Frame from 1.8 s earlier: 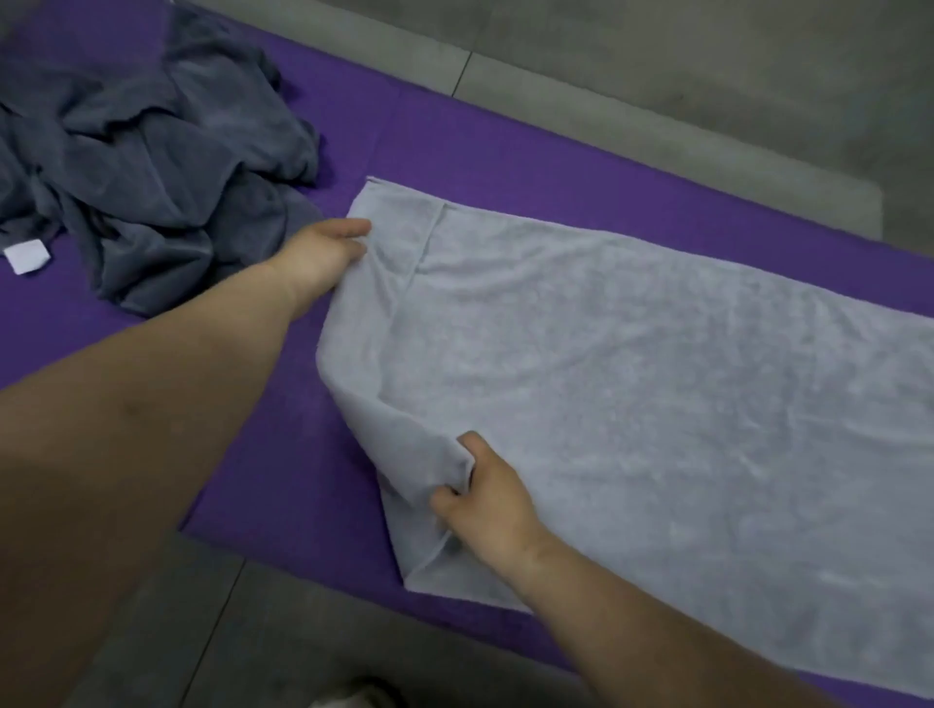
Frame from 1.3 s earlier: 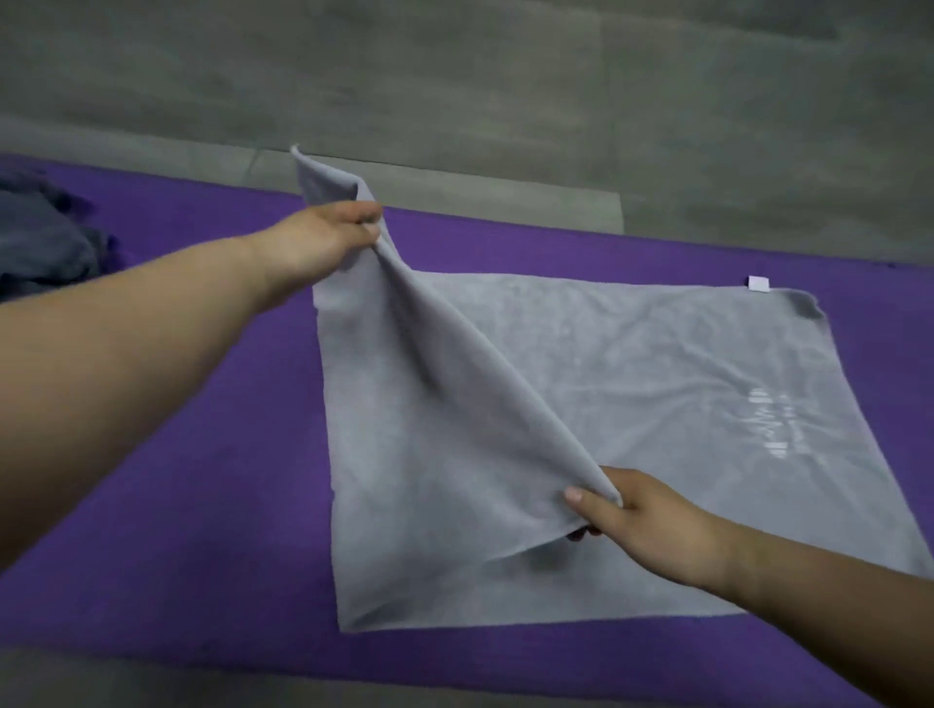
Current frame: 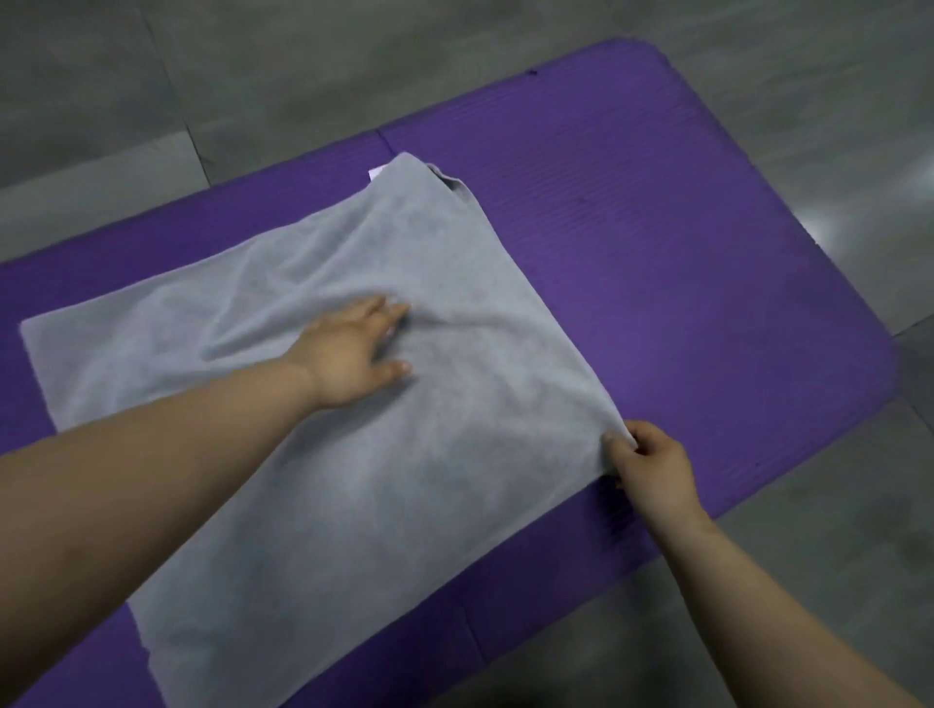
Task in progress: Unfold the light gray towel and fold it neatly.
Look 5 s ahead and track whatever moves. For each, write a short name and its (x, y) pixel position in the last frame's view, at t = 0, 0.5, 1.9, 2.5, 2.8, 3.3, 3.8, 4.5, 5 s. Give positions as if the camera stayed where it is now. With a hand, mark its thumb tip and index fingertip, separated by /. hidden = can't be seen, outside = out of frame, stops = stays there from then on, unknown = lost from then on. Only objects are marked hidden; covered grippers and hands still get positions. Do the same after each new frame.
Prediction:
light gray towel: (343, 431) (323, 436) (345, 422) (352, 415) (348, 416) (331, 441) (337, 448) (280, 462) (274, 422)
left hand: (422, 356)/(405, 290) (266, 563)/(233, 432) (313, 443)/(233, 343) (244, 360)/(214, 305) (266, 389)/(226, 310) (292, 684)/(286, 623) outside (91, 549)/(72, 549) (55, 407)/(50, 377)
right hand: (605, 432)/(595, 440) (600, 419)/(612, 435) (456, 170)/(480, 143) (461, 179)/(469, 185) (475, 213)/(488, 206) (586, 429)/(605, 423) (608, 513)/(632, 542) (505, 349)/(516, 355) (438, 271)/(458, 297)

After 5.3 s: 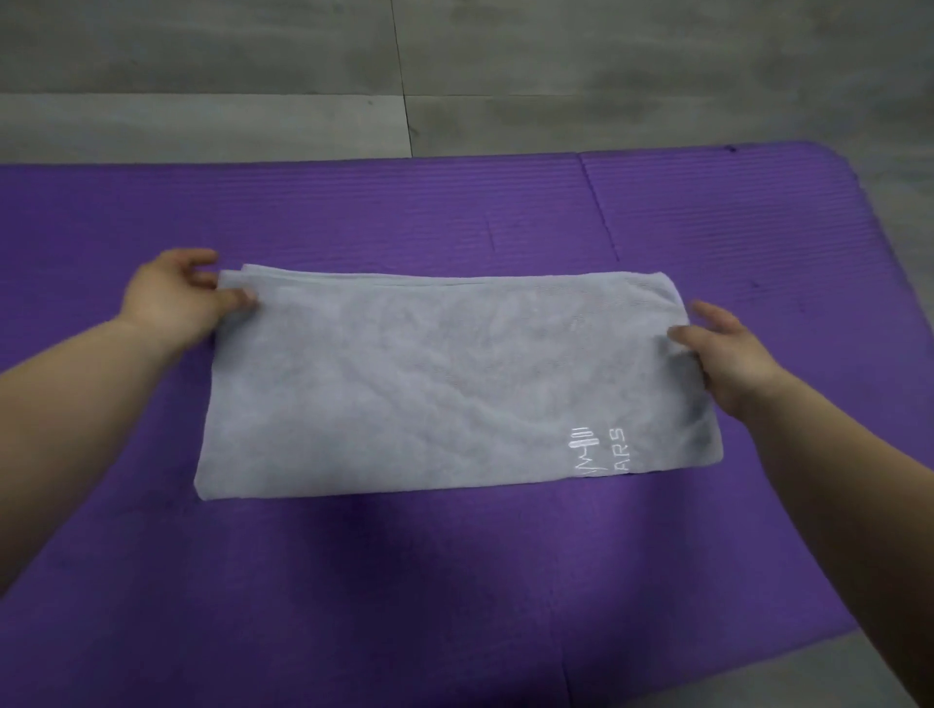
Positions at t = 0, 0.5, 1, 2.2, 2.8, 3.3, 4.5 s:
light gray towel: (460, 380) (471, 382) (415, 405) (411, 421) (546, 362) (525, 347) (495, 443)
left hand: (255, 281)/(220, 247) (263, 332)/(230, 321) (188, 402)/(185, 395) (220, 366)/(218, 391) (561, 225)/(552, 253) (417, 341)/(393, 312) (414, 396)/(407, 375)
right hand: (663, 321)/(669, 303) (687, 346)/(699, 348) (557, 437)/(550, 377) (344, 565)/(371, 541) (635, 378)/(639, 381) (483, 494)/(506, 435) (590, 461)/(572, 415)

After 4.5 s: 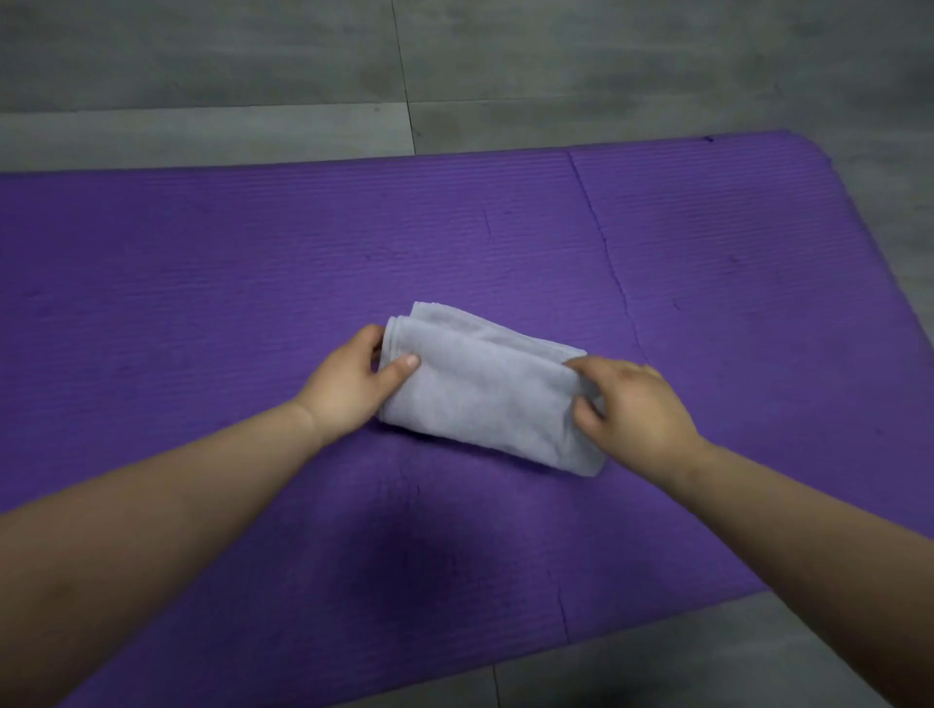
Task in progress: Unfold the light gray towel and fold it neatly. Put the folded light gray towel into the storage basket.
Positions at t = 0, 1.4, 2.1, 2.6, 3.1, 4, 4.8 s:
light gray towel: (489, 391) (445, 368) (160, 259) hidden hidden hidden hidden
left hand: (417, 353)/(411, 338) (395, 375)/(399, 376) outside unknown
right hand: (568, 394)/(557, 368) (453, 356)/(453, 356) (80, 89)/(129, 116) unknown

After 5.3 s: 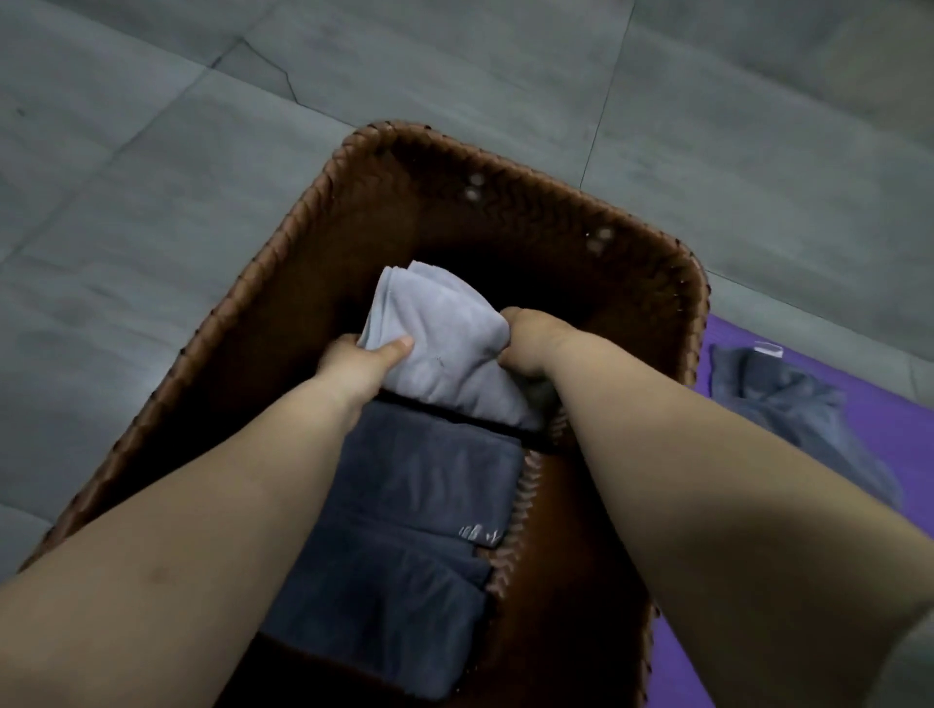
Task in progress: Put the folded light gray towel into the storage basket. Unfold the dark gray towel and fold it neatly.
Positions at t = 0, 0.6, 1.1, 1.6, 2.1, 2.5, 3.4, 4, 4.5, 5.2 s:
dark gray towel: (825, 438) (825, 438) (825, 438) (825, 438) (825, 438) (847, 538) hidden hidden hidden hidden
left hand: (411, 333)/(386, 336) (426, 372)/(416, 302) (436, 378)/(434, 335) (600, 401)/(581, 388) (718, 480)/(686, 472) (714, 481)/(685, 475) unknown
right hand: (487, 357)/(485, 340) (509, 337)/(523, 289) (460, 396)/(470, 345) (729, 306)/(690, 271) (773, 568)/(773, 543) (800, 519)/(800, 525) unknown

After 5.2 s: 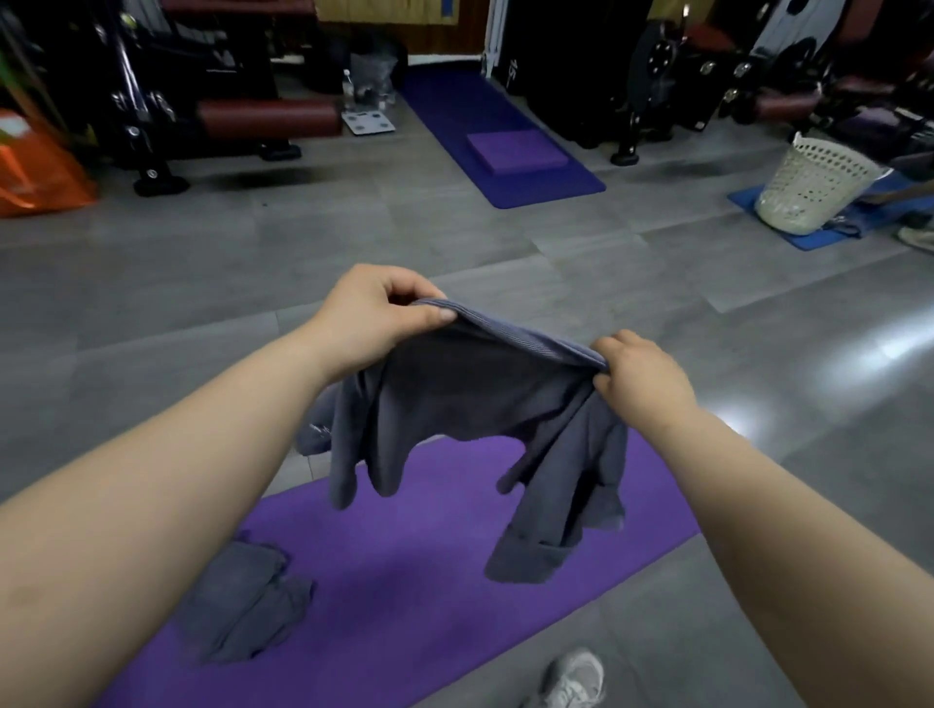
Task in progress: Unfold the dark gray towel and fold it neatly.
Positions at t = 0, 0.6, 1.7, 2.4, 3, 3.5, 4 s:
dark gray towel: (482, 401) (548, 427) (483, 520) (470, 519) (487, 511) (489, 509) (497, 515)
left hand: (453, 315)/(453, 312) (541, 375)/(539, 358) (452, 489)/(442, 461) (487, 563)/(480, 529) (532, 551)/(529, 523) (510, 562)/(507, 528) (507, 542)/(492, 505)
right hand: (603, 372)/(597, 351) (680, 366)/(666, 360) (544, 464)/(542, 443) (561, 514)/(564, 517) (616, 486)/(626, 477) (631, 510)/(635, 509) (583, 457)/(567, 457)

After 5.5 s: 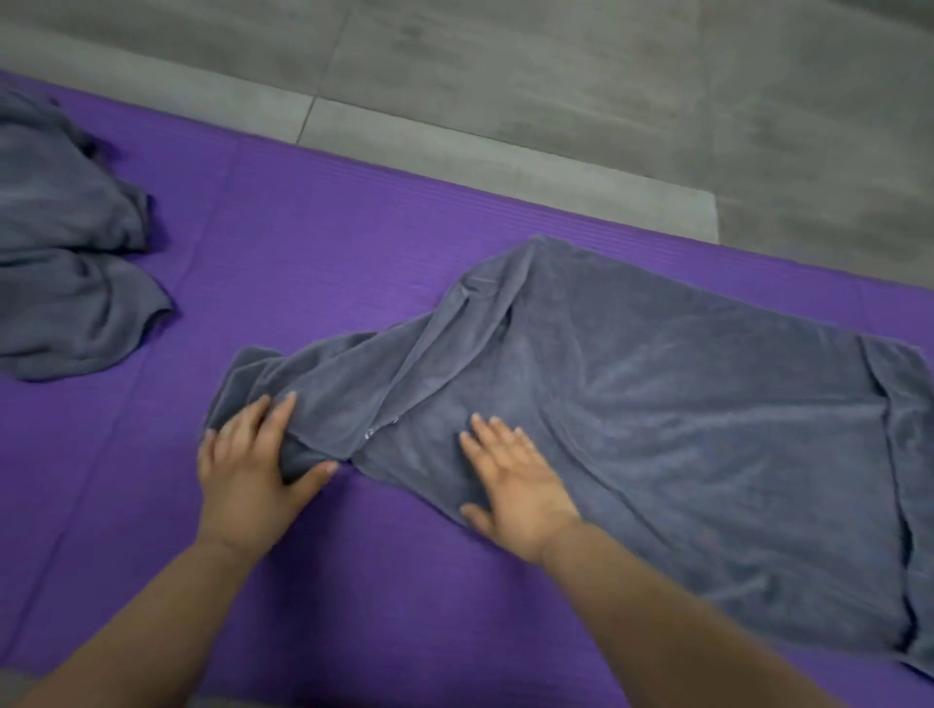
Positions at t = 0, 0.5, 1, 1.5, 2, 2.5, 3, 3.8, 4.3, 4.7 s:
dark gray towel: (598, 416) (566, 391) (552, 421) (536, 409) (536, 414) (518, 443) (501, 424) (495, 394) (510, 416) (510, 416)
left hand: (354, 452)/(305, 411) (176, 162)/(197, 177) (219, 410)/(171, 361) (151, 332)/(139, 320) (136, 442)/(101, 421) (12, 477)/outside (250, 409)/(216, 357) (242, 177)/(197, 121) (361, 419)/(341, 402) (476, 530)/(487, 431)
right hand: (460, 489)/(464, 408) (424, 510)/(404, 491) (415, 498)/(413, 501) (434, 455)/(440, 459) (428, 537)/(424, 526) (390, 588)/(399, 590) (480, 338)/(477, 316) (446, 346)/(470, 303) (454, 358)/(469, 300) (884, 505)/(862, 481)

